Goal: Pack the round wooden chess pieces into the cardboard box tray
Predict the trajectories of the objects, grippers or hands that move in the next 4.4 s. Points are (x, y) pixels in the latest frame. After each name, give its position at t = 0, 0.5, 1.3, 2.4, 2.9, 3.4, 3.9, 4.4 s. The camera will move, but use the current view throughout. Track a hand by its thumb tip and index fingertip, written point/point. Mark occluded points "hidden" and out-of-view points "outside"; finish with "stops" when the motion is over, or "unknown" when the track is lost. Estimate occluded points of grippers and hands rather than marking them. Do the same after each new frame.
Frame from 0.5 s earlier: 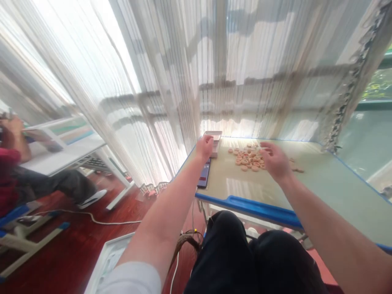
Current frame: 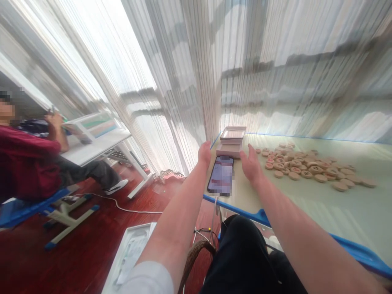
shallow white cardboard box tray: (229, 149) (230, 149) (231, 145) (285, 149) (335, 213) (326, 212) stops
right hand: (241, 151)/(247, 143) (240, 154)/(238, 148) (243, 152)/(245, 146) (310, 151)/(309, 148) (372, 231)/(362, 207) (378, 192)/(358, 184) (326, 170)/(314, 168) (327, 170)/(318, 171)

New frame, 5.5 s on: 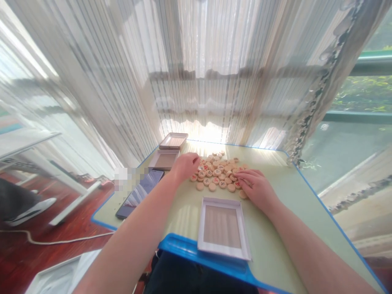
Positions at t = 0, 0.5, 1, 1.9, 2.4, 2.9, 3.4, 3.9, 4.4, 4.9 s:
left hand: (198, 159)/(198, 164) (205, 167)/(205, 165) (192, 162)/(195, 161) (191, 164)/(199, 158) (197, 164)/(202, 164) (210, 168)/(212, 167) (207, 168)/(213, 165) (207, 168)/(210, 167) (218, 176)/(224, 176) (216, 174)/(219, 176)
right hand: (240, 179)/(234, 175) (238, 179)/(234, 176) (241, 177)/(238, 177) (244, 174)/(241, 167) (256, 178)/(250, 176) (244, 176)/(240, 170) (241, 181)/(234, 170) (241, 183)/(236, 181) (229, 179)/(224, 172) (229, 176)/(225, 170)

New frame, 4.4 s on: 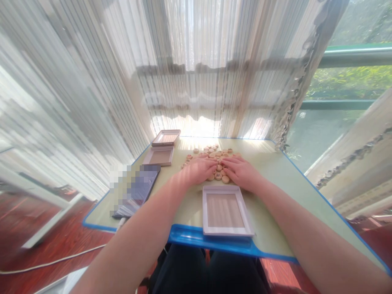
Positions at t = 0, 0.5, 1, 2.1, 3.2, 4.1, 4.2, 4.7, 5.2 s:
left hand: (216, 166)/(221, 166) (213, 165)/(216, 166) (210, 165)/(212, 168) (216, 161)/(218, 159) (215, 158)/(214, 157) (188, 156)/(193, 155) (192, 163)/(193, 162) (199, 180)/(191, 175) (209, 164)/(202, 169)
right hand: (226, 168)/(220, 162) (226, 165)/(221, 161) (230, 164)/(225, 165) (227, 165)/(221, 162) (227, 158)/(223, 156) (223, 161)/(220, 160) (218, 168)/(214, 165) (217, 175)/(213, 171) (218, 170)/(214, 170)

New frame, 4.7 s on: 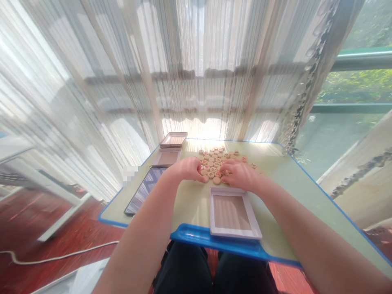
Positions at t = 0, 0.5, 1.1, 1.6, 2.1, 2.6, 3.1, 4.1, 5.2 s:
pile of round wooden chess pieces: (219, 165) (223, 167) (232, 168) (228, 167) (228, 168) (221, 165) stops
left hand: (206, 182)/(198, 177) (216, 166)/(209, 171) (213, 161)/(212, 166) (206, 173)/(206, 173) (205, 182)/(205, 177) (206, 173)/(201, 178) (203, 174)/(206, 174) (206, 170)/(201, 175) (201, 151)/(202, 157)
right hand: (224, 177)/(220, 174) (225, 173)/(221, 172) (256, 160)/(256, 155) (247, 160)/(244, 159) (250, 159)/(245, 156) (228, 171)/(222, 172) (225, 177)/(217, 182) (221, 184)/(218, 185) (221, 178)/(220, 179)

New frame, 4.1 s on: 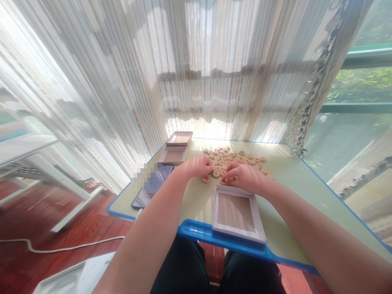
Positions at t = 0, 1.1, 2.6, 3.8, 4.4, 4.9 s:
left hand: (211, 168)/(206, 173) (207, 149)/(207, 155) (207, 160)/(208, 158) (201, 161)/(204, 154) (212, 161)/(216, 161) (216, 162)/(213, 163)
right hand: (226, 182)/(223, 183) (226, 177)/(225, 178) (230, 171)/(232, 174) (229, 172)/(231, 174) (233, 164)/(233, 169) (230, 169)/(232, 173)

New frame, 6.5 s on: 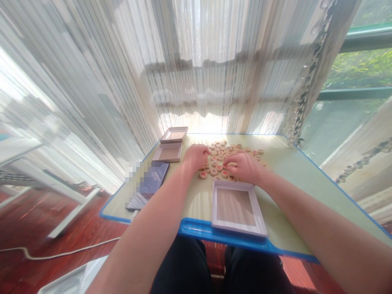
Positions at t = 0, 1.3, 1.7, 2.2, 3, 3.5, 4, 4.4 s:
left hand: (204, 153)/(209, 155) (200, 151)/(207, 139) (204, 154)/(209, 151) (209, 155)/(209, 157) (209, 156)/(213, 157) (206, 157)/(212, 156) (207, 157)/(211, 158) (205, 157)/(210, 152)
right hand: (231, 164)/(225, 165) (233, 160)/(231, 162) (236, 158)/(235, 161) (242, 160)/(243, 160) (235, 171)/(238, 172) (236, 171)/(233, 168) (243, 172)/(232, 168) (244, 178)/(241, 175)

